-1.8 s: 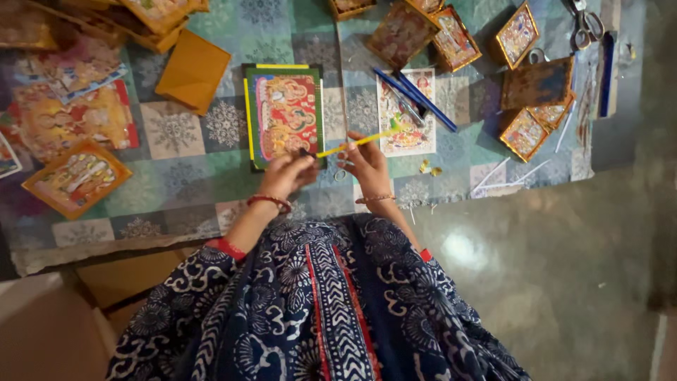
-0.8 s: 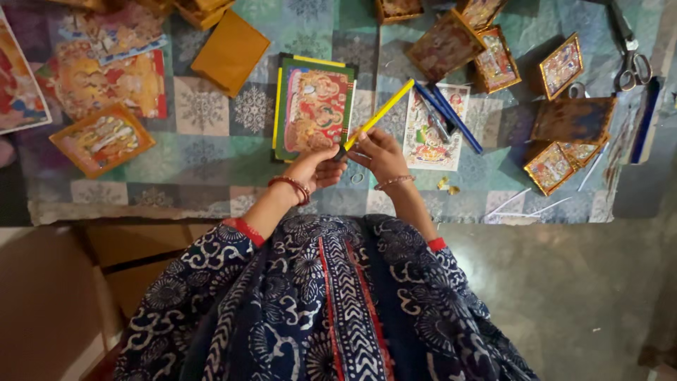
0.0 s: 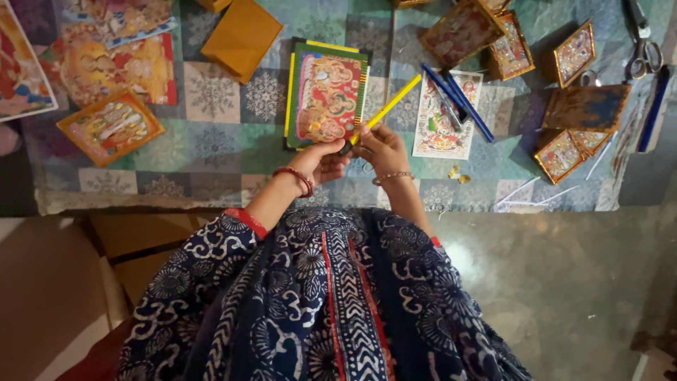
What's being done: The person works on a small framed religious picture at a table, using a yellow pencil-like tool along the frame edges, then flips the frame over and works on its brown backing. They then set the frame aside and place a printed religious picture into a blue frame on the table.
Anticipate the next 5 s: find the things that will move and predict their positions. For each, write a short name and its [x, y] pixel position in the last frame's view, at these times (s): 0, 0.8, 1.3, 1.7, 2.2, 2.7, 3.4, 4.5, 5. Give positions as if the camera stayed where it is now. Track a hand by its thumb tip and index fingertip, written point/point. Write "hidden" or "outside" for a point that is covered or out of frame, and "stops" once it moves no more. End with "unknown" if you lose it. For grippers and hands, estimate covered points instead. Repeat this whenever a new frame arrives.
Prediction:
green-bordered religious picture: [328, 97] [328, 97] [328, 97] [328, 97] [328, 97] [327, 98] [297, 110] [285, 100] [284, 96]
long yellow strip with black corner: [385, 109] [404, 105] [396, 109] [401, 113] [428, 105] [428, 105] [456, 84] [445, 89] [507, 128]
short yellow strip: [314, 151] [314, 151] [314, 151] [314, 151] [314, 151] [324, 152] [303, 166] [292, 156] [288, 153]
small gold frame with blue picture: [585, 108] [585, 108] [553, 113] [514, 105] [536, 95] stops
black plastic corner piece: hidden hidden hidden hidden [323, 162] [350, 151] [337, 159] [320, 154] [317, 150]
black plastic corner piece: [289, 144] [289, 144] [289, 144] [289, 144] hidden hidden hidden [270, 151] [268, 150]
left hand: [340, 141]/[345, 150] [348, 144]/[347, 148] [330, 141]/[328, 134] [330, 143]/[327, 130] [281, 130]/[275, 117] [304, 136]/[280, 116] [276, 145]/[270, 137] [254, 145]/[248, 136] [254, 140]/[248, 132]
right hand: [365, 129]/[359, 130] [424, 138]/[432, 125] [539, 121]/[543, 130] [493, 118]/[501, 122] [466, 128]/[493, 115] [350, 141]/[358, 124] [438, 114]/[458, 99] [432, 93]/[466, 81] [487, 142]/[493, 131]

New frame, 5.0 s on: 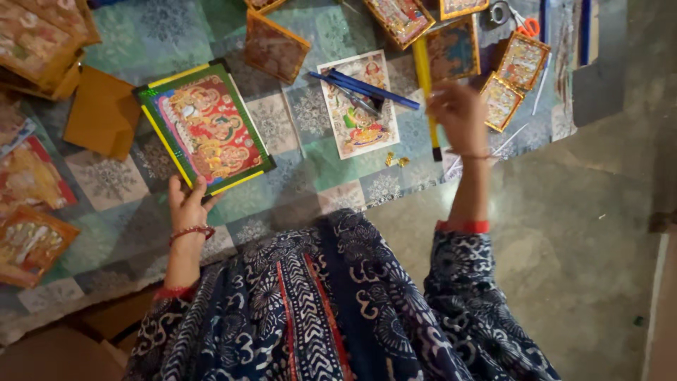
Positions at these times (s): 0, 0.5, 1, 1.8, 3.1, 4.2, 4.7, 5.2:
green-bordered religious picture: [206, 129] [194, 134] [181, 138] [198, 140] [218, 150] [247, 116] stops
long yellow strip with black corner: [427, 97] [391, 112] stops
short yellow strip: [235, 183] [224, 183] [215, 190] [230, 186] [245, 194] [271, 167] [278, 156] [290, 152]
small gold frame with blue picture: [450, 51] [440, 52] [380, 84] [455, 62] stops
small gold frame with reddish picture: [276, 47] [276, 47] [276, 47] [276, 47] [276, 47] [335, 32] [347, 27] [347, 27]
black plastic corner piece: [269, 164] [252, 165] [243, 173] [255, 169] [276, 180] [315, 133] [324, 113] [325, 105]
black plastic corner piece: [203, 198] [191, 199] [180, 205] [196, 201] [215, 209] [258, 169] [274, 164] [285, 162]
left hand: [202, 178]/[193, 172] [187, 179]/[179, 170] [176, 187]/[167, 177] [191, 182]/[183, 175] [212, 192]/[207, 186] [262, 146]/[250, 149] [267, 141]/[264, 138] [247, 132]/[239, 125]
right hand: [429, 102]/[431, 88] [445, 57]/[474, 46] [375, 112]/[379, 102] outside outside [371, 33]/[390, 6] [323, 123]/[334, 106] [308, 128]/[303, 120]

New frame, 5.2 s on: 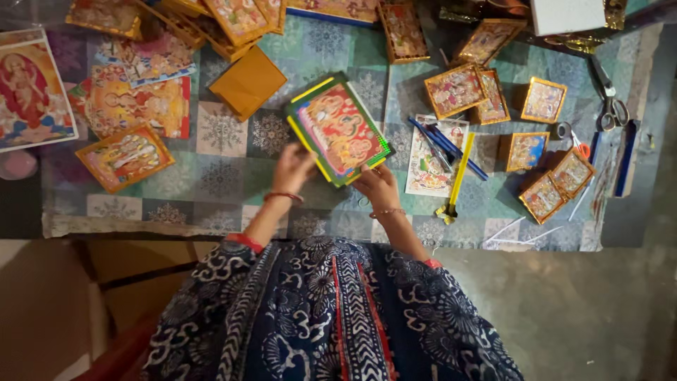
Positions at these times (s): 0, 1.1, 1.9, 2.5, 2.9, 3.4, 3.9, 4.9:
green-bordered religious picture: [338, 129] [235, 163] [310, 157] [322, 156] [318, 153] [323, 154] [318, 156] [300, 173]
long yellow strip with black corner: [460, 174] [456, 166] [399, 122] [359, 112] [360, 106] [349, 109] [374, 115] [374, 115]
short yellow strip: [366, 170] [290, 168] [354, 181] [364, 182] [364, 178] [366, 181] [364, 176] [391, 183]
black plastic corner piece: [389, 151] [286, 134] [364, 149] [376, 151] [374, 148] [380, 150] [374, 142] [403, 147]
black plastic corner piece: [338, 184] [286, 202] [338, 208] [346, 209] [346, 206] [348, 209] [349, 206] [344, 215]
left hand: [316, 148]/[310, 140] [203, 190]/[198, 182] [271, 168]/[268, 158] [283, 164]/[281, 155] [281, 162]/[278, 153] [284, 163]/[284, 154] [279, 169]/[277, 161] [279, 182]/[268, 159]
right hand: [365, 165]/[361, 158] [430, 195]/[443, 195] [406, 153]/[400, 140] [382, 125]/[376, 120] [381, 124]/[371, 124] [377, 125]/[373, 122] [377, 143]/[371, 145] [410, 145]/[404, 148]

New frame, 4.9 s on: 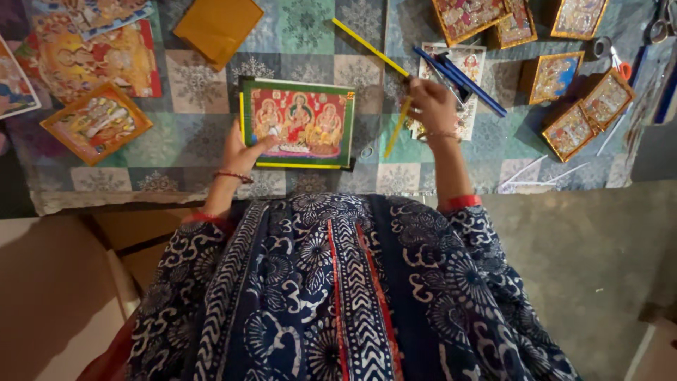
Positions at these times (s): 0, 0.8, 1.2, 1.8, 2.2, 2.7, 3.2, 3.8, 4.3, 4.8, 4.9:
short yellow strip: [398, 127] [373, 129] [370, 114] [366, 90] [317, 96] [333, 96] [335, 93] [375, 111] [361, 117] stops
black plastic corner piece: [409, 85] [380, 91] [399, 73] [375, 70] [479, 54] [420, 74] [410, 87] [373, 101] stops
left hand: [277, 137]/[262, 112] [287, 132]/[270, 104] [292, 118]/[256, 93] [367, 97]/[354, 96] [314, 100]/[317, 98] [324, 100]/[334, 117] [331, 98]/[341, 112] [348, 134]/[330, 90] [349, 171]/[351, 124] [344, 167]/[346, 137] [339, 168]/[339, 153]
right hand: [417, 82]/[411, 86] [386, 91]/[382, 93] [406, 81]/[401, 74] [384, 79]/[375, 77] [483, 63]/[478, 73] [431, 78]/[423, 77] [425, 86]/[434, 67] [372, 119]/[375, 116] [360, 124]/[363, 119] stops

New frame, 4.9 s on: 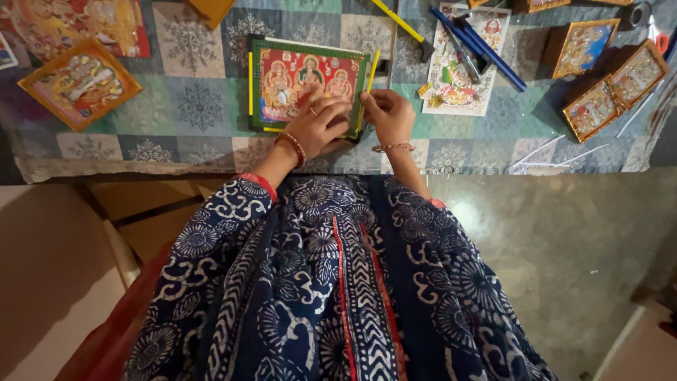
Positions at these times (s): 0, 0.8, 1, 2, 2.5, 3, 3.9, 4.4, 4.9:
green-bordered religious picture: [308, 88] [313, 91] [313, 91] [312, 73] [316, 85] [308, 110] [299, 114] stops
short yellow strip: [368, 88] [368, 98] [368, 101] [372, 57] [370, 66] [344, 80] [329, 79] stops
black plastic corner piece: [355, 138] [355, 138] [355, 138] [373, 116] [345, 140] [352, 133] [364, 122] [364, 109] [362, 102]
left hand: [342, 143]/[343, 127] [350, 146]/[351, 119] [281, 91]/[251, 69] [273, 62]/[260, 55] [281, 87]/[230, 66] [322, 71]/[317, 38] [303, 72]/[299, 51] stops
right hand: [365, 95]/[368, 96] [365, 107]/[374, 103] [365, 108]/[372, 106] [373, 92]/[375, 69] [373, 108]/[377, 79] [362, 116]/[357, 89] [365, 120]/[371, 115] [371, 113]/[367, 101] [368, 109]/[365, 96]

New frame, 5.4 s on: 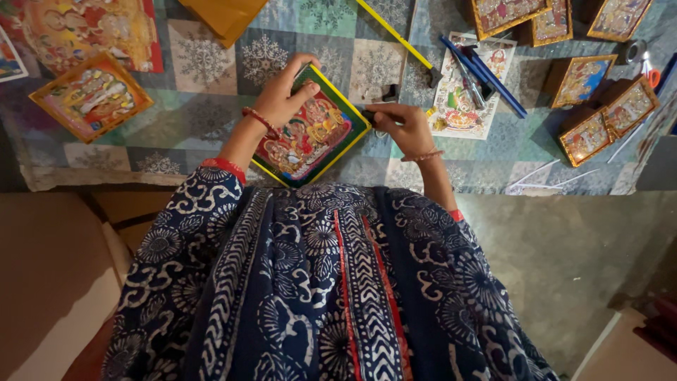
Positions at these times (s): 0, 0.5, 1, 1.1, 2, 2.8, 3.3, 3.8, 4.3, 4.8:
green-bordered religious picture: [310, 126] [310, 127] [306, 127] [306, 126] [309, 129] [301, 130] [301, 129] [318, 108] [323, 127] [321, 133]
long yellow strip with black corner: [397, 35] [397, 35] [397, 35] [397, 35] [397, 35] [397, 35] [397, 35] [399, 27] [362, 31] [352, 38]
short yellow strip: [341, 94] [341, 95] [335, 92] [335, 93] [337, 96] [328, 95] [326, 93] [371, 90] [378, 124] [374, 133]
black plastic corner piece: [369, 116] [370, 118] [367, 117] [366, 116] [365, 124] [359, 127] [356, 124] [371, 132] [370, 162] [365, 171]
left hand: [319, 87]/[317, 68] [318, 88]/[316, 67] [315, 86]/[313, 66] [314, 86]/[312, 67] [318, 89]/[312, 71] [310, 87]/[303, 71] [309, 85]/[303, 67] [362, 79]/[371, 56] [363, 94]/[365, 61] [368, 105]/[356, 71]
right hand: [377, 118]/[371, 108] [379, 122]/[373, 112] [375, 123]/[369, 113] [375, 123]/[369, 113] [373, 127]/[366, 118] [362, 137]/[363, 117] [364, 133]/[360, 114] [418, 62]/[418, 59] [387, 83]/[382, 66] [381, 88]/[380, 82]

